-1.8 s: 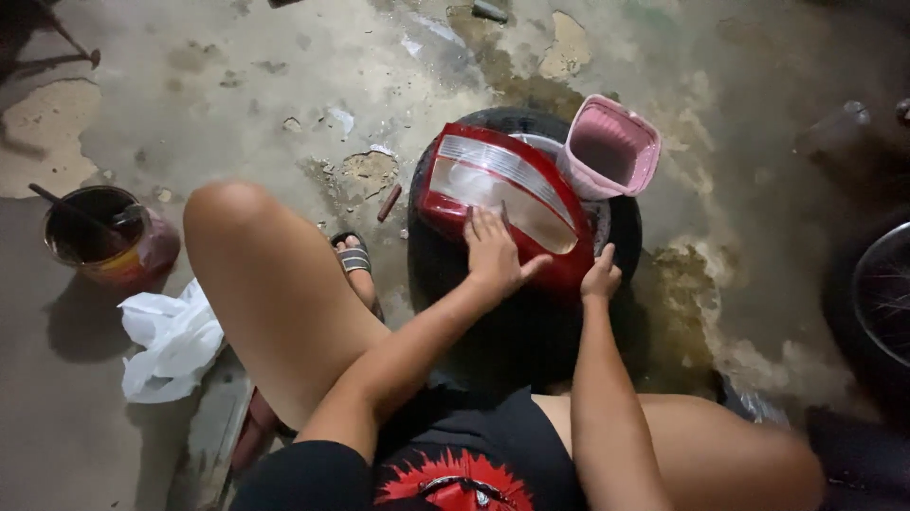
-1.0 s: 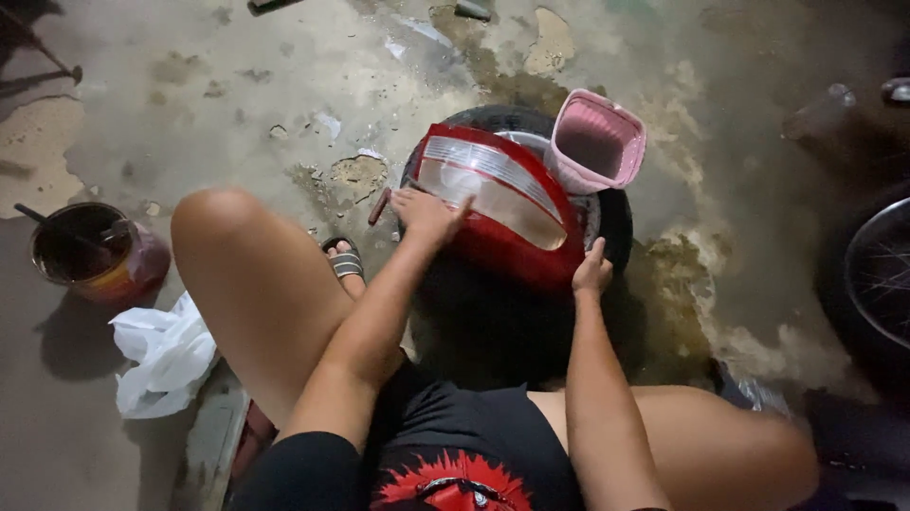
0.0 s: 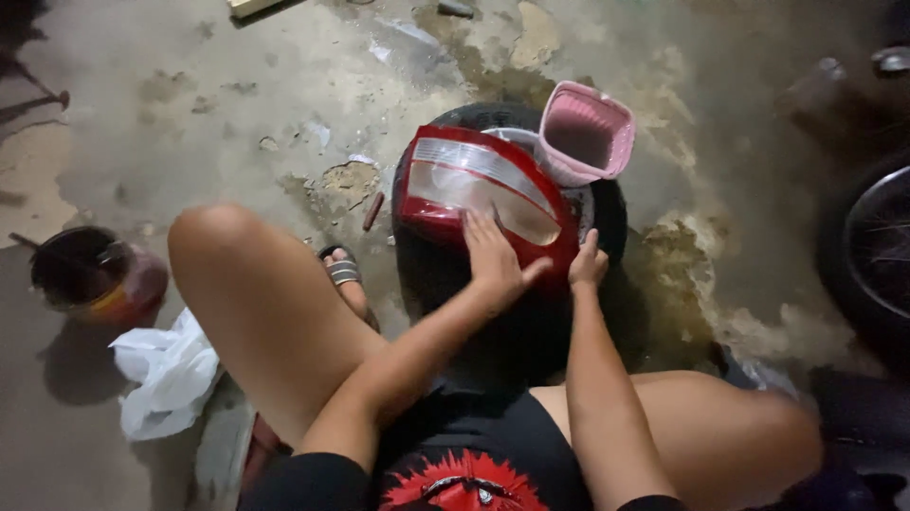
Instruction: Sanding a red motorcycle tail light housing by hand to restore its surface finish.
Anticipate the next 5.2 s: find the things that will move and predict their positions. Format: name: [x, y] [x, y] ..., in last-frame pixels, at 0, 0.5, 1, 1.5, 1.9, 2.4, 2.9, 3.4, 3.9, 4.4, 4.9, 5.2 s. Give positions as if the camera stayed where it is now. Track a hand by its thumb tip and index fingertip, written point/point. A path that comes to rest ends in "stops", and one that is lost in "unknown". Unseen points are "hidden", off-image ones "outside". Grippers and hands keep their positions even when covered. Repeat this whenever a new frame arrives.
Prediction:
red tail light housing: [488, 203] [486, 202] [488, 201] [489, 204] [488, 204] [485, 205] [487, 208] [484, 213] [479, 211] [469, 215] [465, 215] [457, 208]
small piece of sandpaper: [482, 216] [375, 206] [462, 210] [452, 208] [437, 209] [484, 220] [425, 208] [475, 201] [508, 218] [524, 223] [554, 248] [517, 212]
left hand: [550, 269]/[484, 215] [450, 198]/[385, 198] [533, 252]/[463, 210] [530, 243]/[457, 204] [522, 234]/[445, 201] [549, 283]/[488, 220] [502, 227]/[432, 199] [536, 263]/[483, 207] [539, 275]/[526, 216] [541, 299]/[534, 229] [553, 321]/[563, 255] [526, 288]/[525, 221]
right hand: [595, 228]/[573, 247] [591, 227]/[569, 246] [594, 228]/[571, 249] [595, 231]/[572, 249] [596, 230]/[571, 249] [588, 233]/[569, 254] [596, 231]/[570, 253] [603, 243]/[566, 262] [612, 253]/[566, 258] [610, 266]/[556, 254] [608, 265]/[551, 252] [600, 259]/[546, 246]

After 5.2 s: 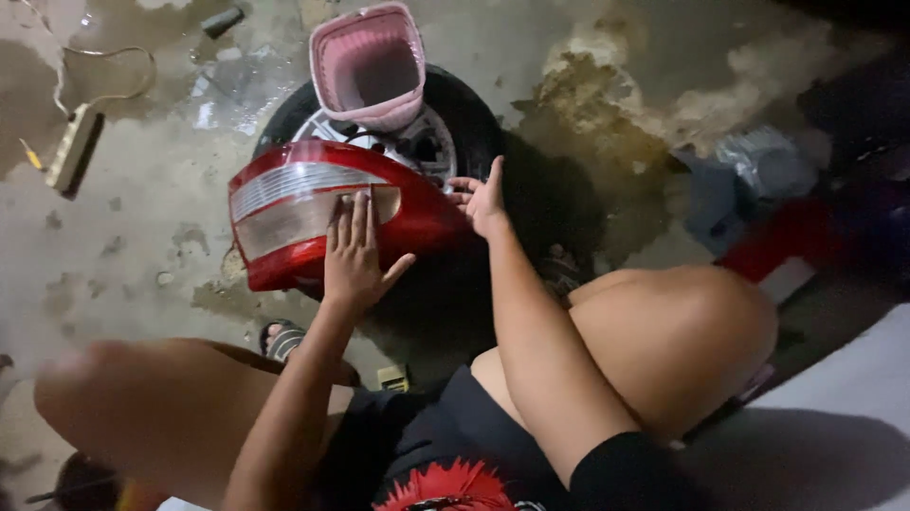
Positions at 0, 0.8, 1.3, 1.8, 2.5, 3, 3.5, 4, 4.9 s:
red tail light housing: [338, 216] [342, 206] [344, 206] [352, 204] stops
small piece of sandpaper: [353, 202] [390, 238] [459, 238] [295, 206] [450, 190] [289, 168] [455, 205] [299, 163] [245, 223]
left hand: [417, 259]/[370, 200] [410, 296]/[408, 238] [464, 291]/[468, 240] [371, 239]/[308, 192] [480, 260]/[467, 194] [369, 193]/[300, 160] [484, 274]/[474, 215] [370, 207]/[312, 153] [307, 211]/[256, 209]
right hand: [503, 156]/[450, 179] [492, 147]/[448, 178] [491, 143]/[445, 176] [484, 142]/[450, 179] [499, 138]/[463, 167] [492, 139]/[458, 177] [505, 142]/[462, 173] stops

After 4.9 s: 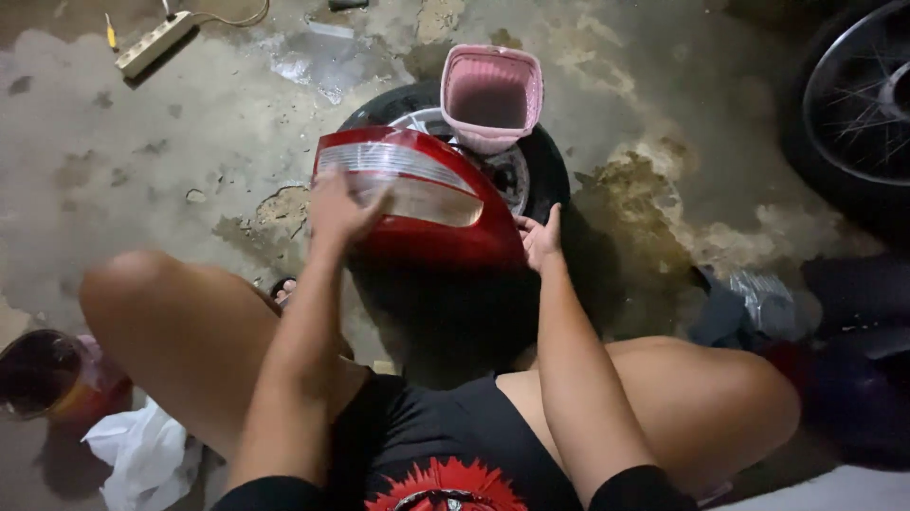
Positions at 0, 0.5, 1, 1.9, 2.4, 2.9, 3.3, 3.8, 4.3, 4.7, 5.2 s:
red tail light housing: [412, 197] [418, 200] [415, 199] [415, 202] [409, 199] [412, 199] [411, 199] [409, 193] [409, 198] [415, 203] [434, 220]
small piece of sandpaper: [330, 173] [397, 167] [516, 234] [419, 169] [522, 233] [374, 156] [462, 192] [499, 202] [409, 162] [517, 238] hidden
left hand: [394, 186]/[338, 166] [461, 229]/[412, 157] [528, 309]/[525, 242] [475, 238]/[434, 161] [522, 311]/[534, 246] [435, 197]/[382, 150] [494, 268]/[485, 190] [521, 275]/[508, 208] [462, 235]/[425, 160] [523, 315]/[530, 250] [384, 215]/[333, 198]
right hand: [559, 202]/[511, 216] [560, 202]/[516, 219] [565, 202]/[520, 217] [569, 208]/[518, 215] [572, 208]/[519, 211] [567, 205]/[517, 213] [569, 204]/[517, 211] [572, 205]/[519, 207] [564, 204]/[514, 211] [561, 205]/[520, 219] [530, 195]/[517, 216]

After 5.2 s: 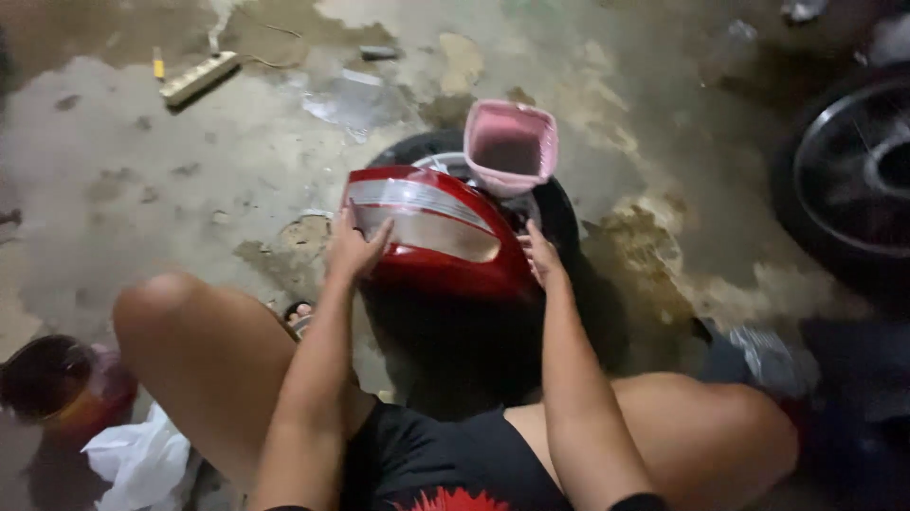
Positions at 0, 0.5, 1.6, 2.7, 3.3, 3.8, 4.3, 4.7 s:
red tail light housing: [438, 233] [444, 237] [450, 268] [454, 269] [451, 267] [462, 265] stops
small piece of sandpaper: hidden hidden [523, 253] [489, 226] [355, 231] [390, 207] [456, 213] [380, 206]
left hand: [394, 221]/[347, 202] [389, 236]/[364, 244] [555, 314]/[542, 261] [523, 272]/[508, 224] [391, 225]/[358, 229] [413, 228]/[397, 198] [493, 240]/[473, 202] [415, 219]/[386, 194]
right hand: [527, 218]/[513, 238] [517, 219]/[521, 235] [551, 253]/[536, 278] [550, 254]/[535, 285] [547, 248]/[532, 284] [555, 246]/[540, 276] stops

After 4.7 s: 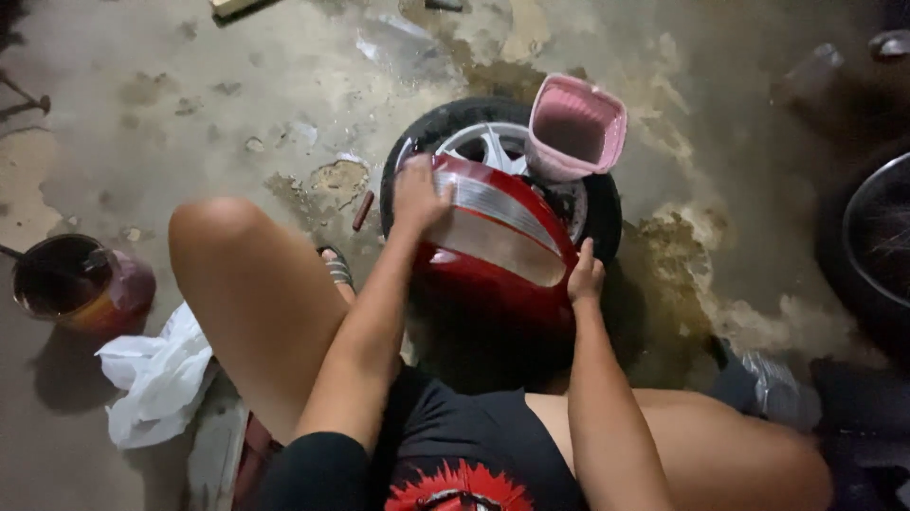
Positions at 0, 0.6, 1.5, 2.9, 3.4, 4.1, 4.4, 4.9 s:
small piece of sandpaper: [418, 165] [556, 230] [531, 209] [402, 190] [396, 190] [397, 199] [403, 195] [496, 215]
left hand: [452, 184]/[426, 153] [577, 287]/[569, 240] [547, 284]/[546, 213] [416, 193]/[414, 200] [410, 190]/[406, 201] [423, 204]/[380, 195] [425, 203]/[411, 183] [528, 270]/[507, 212]

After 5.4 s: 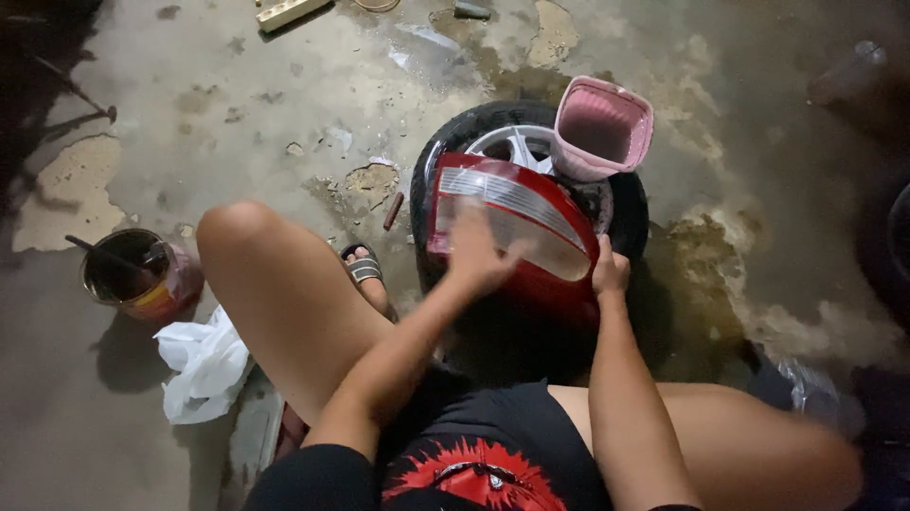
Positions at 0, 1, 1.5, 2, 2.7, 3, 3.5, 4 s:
small piece of sandpaper: [468, 203] [446, 207] [574, 263] [445, 186] [529, 218] [575, 248] [592, 256] [564, 213]
left hand: [530, 244]/[480, 198] [518, 224]/[450, 203] [597, 336]/[586, 273] [506, 212]/[449, 191] [561, 292]/[541, 219] [574, 328]/[581, 262] [603, 329]/[599, 270] [593, 260]/[577, 215]
right hand: [603, 235]/[589, 258] [601, 235]/[585, 258] [606, 237]/[586, 263] [608, 238]/[584, 264] [645, 243]/[600, 257] [653, 247]/[604, 255] [654, 248]/[603, 255] [646, 248]/[602, 258]

